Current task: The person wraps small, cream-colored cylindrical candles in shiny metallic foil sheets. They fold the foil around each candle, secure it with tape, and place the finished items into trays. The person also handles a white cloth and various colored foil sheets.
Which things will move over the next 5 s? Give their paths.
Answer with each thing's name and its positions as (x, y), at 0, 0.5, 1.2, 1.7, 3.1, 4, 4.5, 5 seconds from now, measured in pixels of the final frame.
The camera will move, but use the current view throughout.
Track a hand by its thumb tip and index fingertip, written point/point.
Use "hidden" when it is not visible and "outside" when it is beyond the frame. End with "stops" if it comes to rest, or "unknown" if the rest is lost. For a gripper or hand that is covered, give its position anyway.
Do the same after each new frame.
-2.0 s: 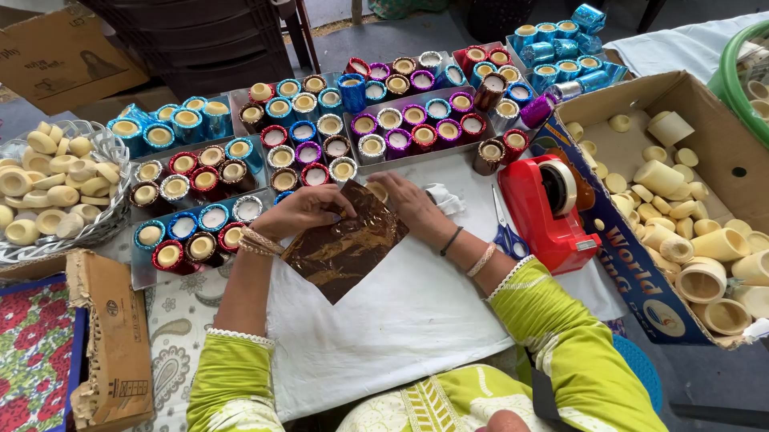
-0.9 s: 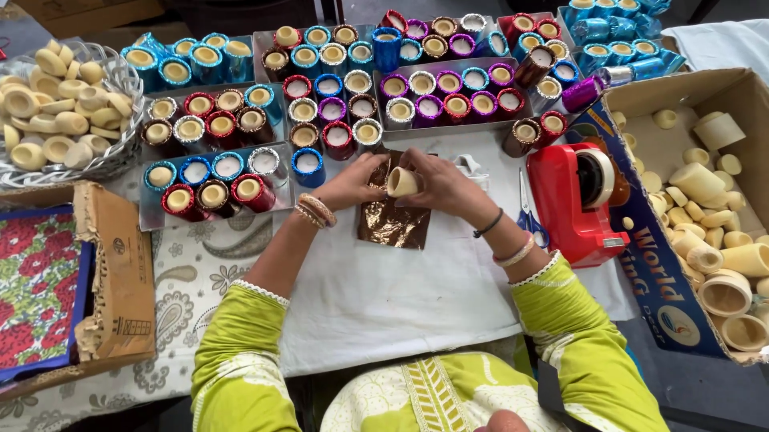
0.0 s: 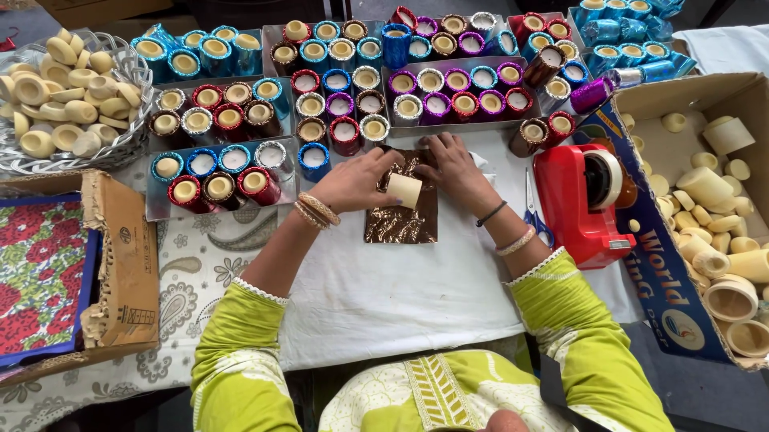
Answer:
brown and silver foil sheet: (401, 209) (408, 207) (409, 211) (407, 209) (405, 194) (394, 208) (406, 181) (414, 183)
small white cloth rag: (481, 166) (481, 166) (481, 166) (492, 173) (508, 168) stops
left hand: (400, 197)/(395, 161) (400, 196)/(384, 171) (395, 202)/(398, 173) (398, 198)/(393, 181) (395, 195)/(393, 177) (396, 193)/(392, 178) (394, 198)/(395, 179) (405, 196)/(396, 184)
right hand: (414, 169)/(425, 145) (417, 168)/(419, 160) (416, 188)/(420, 176) (486, 164)/(469, 154) (400, 246)/(383, 219) (419, 217)/(411, 201) (429, 199)/(434, 193) (424, 179)/(418, 172)

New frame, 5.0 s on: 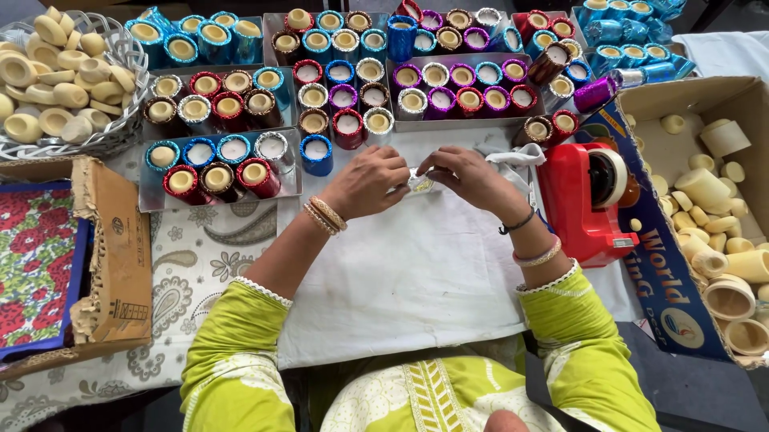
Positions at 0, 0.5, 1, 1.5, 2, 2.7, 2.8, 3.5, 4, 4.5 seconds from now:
brown and silver foil sheet: (418, 181) (416, 182) (415, 184) (420, 182) (409, 188) (397, 189) (396, 189) (420, 184) stops
left hand: (409, 195)/(400, 182) (404, 183)/(394, 178) (403, 180)/(410, 167) (404, 186)/(411, 177) (407, 185)/(410, 174) (371, 170)/(372, 165) (385, 165)/(384, 162) (404, 201)/(410, 189) (408, 197)/(411, 195) (411, 193)/(407, 190)
right hand: (428, 178)/(422, 170) (428, 176)/(431, 169) (427, 173)/(431, 171) (437, 161)/(442, 161) (418, 189)/(423, 176) (416, 191)/(417, 178) (414, 191)/(416, 179) (418, 191)/(420, 177) (518, 171)/(518, 161) (632, 233)/(638, 232)

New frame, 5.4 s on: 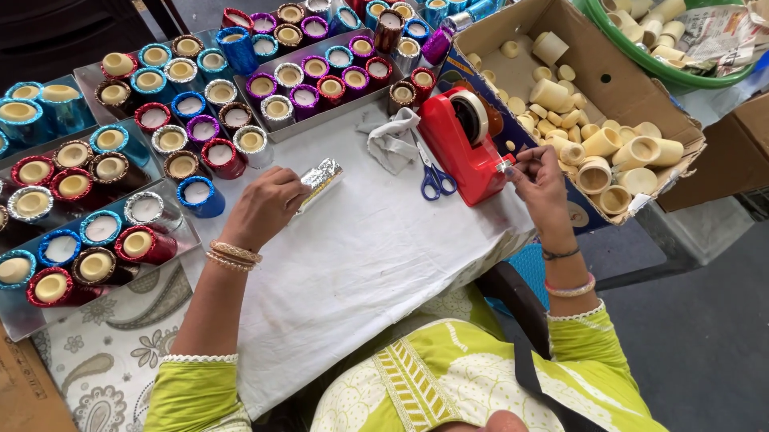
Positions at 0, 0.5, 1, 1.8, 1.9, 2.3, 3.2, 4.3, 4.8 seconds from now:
left hand: (307, 194)/(305, 192) (303, 195)/(304, 192) (303, 193)/(303, 194) (304, 194)/(302, 194) (305, 194)/(300, 196) (304, 195)/(300, 196) (305, 196)/(301, 193) (291, 200)/(286, 191) (304, 209)/(301, 195)
right hand: (506, 170)/(518, 159) (503, 178)/(504, 177) (387, 187)/(389, 184) (311, 172)/(316, 170) (311, 172)/(314, 164) (325, 156)/(316, 153) (320, 181)/(310, 166) (321, 196)/(306, 180) (322, 196)/(309, 180)

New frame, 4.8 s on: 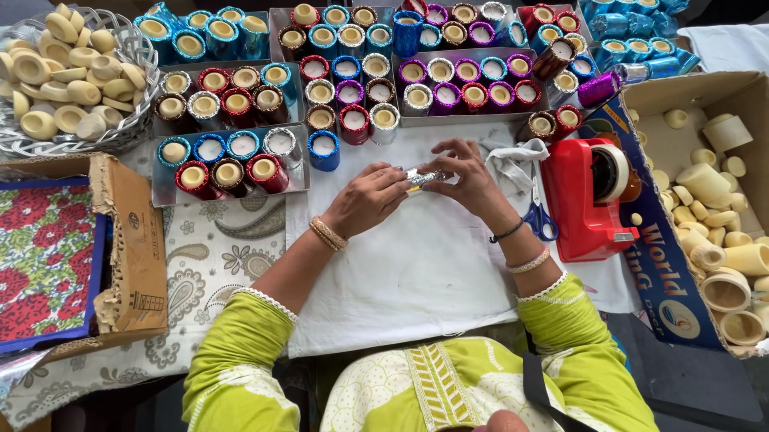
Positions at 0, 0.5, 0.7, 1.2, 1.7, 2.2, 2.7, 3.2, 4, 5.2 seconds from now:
right hand: (425, 190)/(421, 171) (430, 190)/(424, 172) (445, 186)/(443, 160) (636, 218)/(644, 219) (625, 224)/(631, 225) (633, 228)/(638, 228) (622, 242)/(643, 240) (606, 253)/(607, 250) (413, 173)/(413, 172) (412, 183)/(404, 168)

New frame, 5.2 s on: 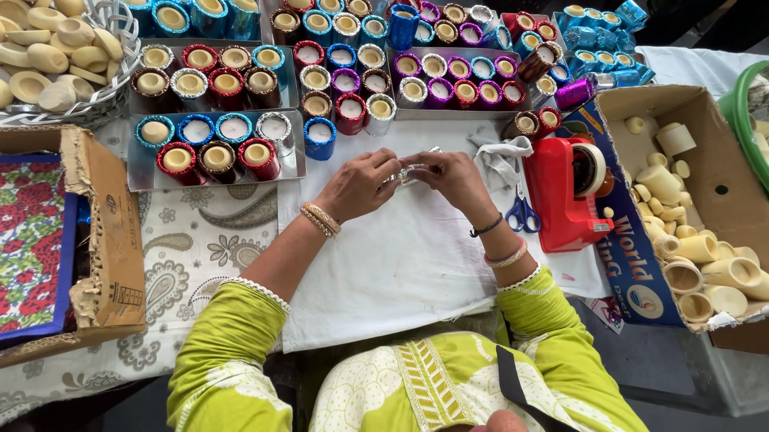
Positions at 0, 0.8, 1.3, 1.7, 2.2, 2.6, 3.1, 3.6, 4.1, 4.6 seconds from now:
brown and silver foil sheet: (406, 173) (417, 166) (406, 149) (405, 162) (398, 161) (407, 163) (401, 166) (407, 169) stops
left hand: (397, 184)/(395, 174) (405, 192)/(400, 162) (395, 170)/(380, 132) (396, 190)/(386, 142) (402, 189)/(384, 150) (400, 184)/(390, 146) (397, 176)/(391, 153) (396, 177)/(391, 162) (406, 184)/(397, 169) (404, 183)/(402, 176)
right hand: (411, 175)/(404, 159) (447, 138)/(438, 139) (475, 128)/(443, 122) (400, 186)/(421, 145) (399, 187)/(415, 144) (412, 181)/(409, 141) (406, 186)/(403, 153) (406, 177)/(406, 153) (405, 174)/(408, 157) (405, 170)/(406, 156)

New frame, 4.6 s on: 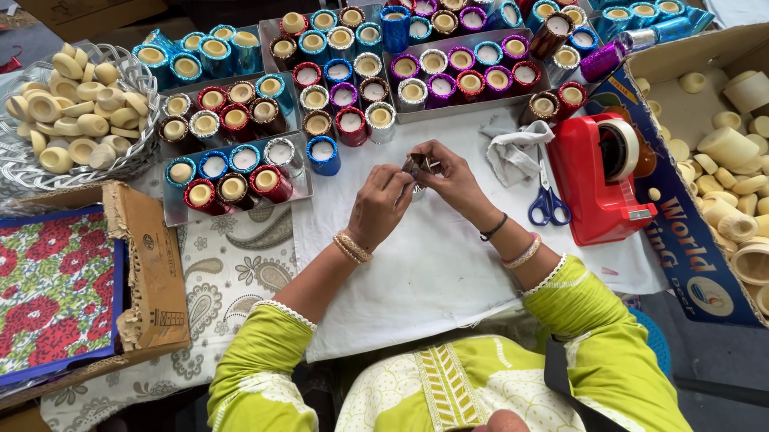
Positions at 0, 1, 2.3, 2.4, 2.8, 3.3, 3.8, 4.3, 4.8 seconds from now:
right hand: (413, 172)/(413, 158) (415, 168)/(411, 155) (420, 177)/(414, 161) (423, 175)/(417, 160) (425, 175)/(423, 157) (430, 179)/(432, 168) (423, 177)/(425, 168) (426, 158)/(424, 151) (424, 168)/(409, 166)

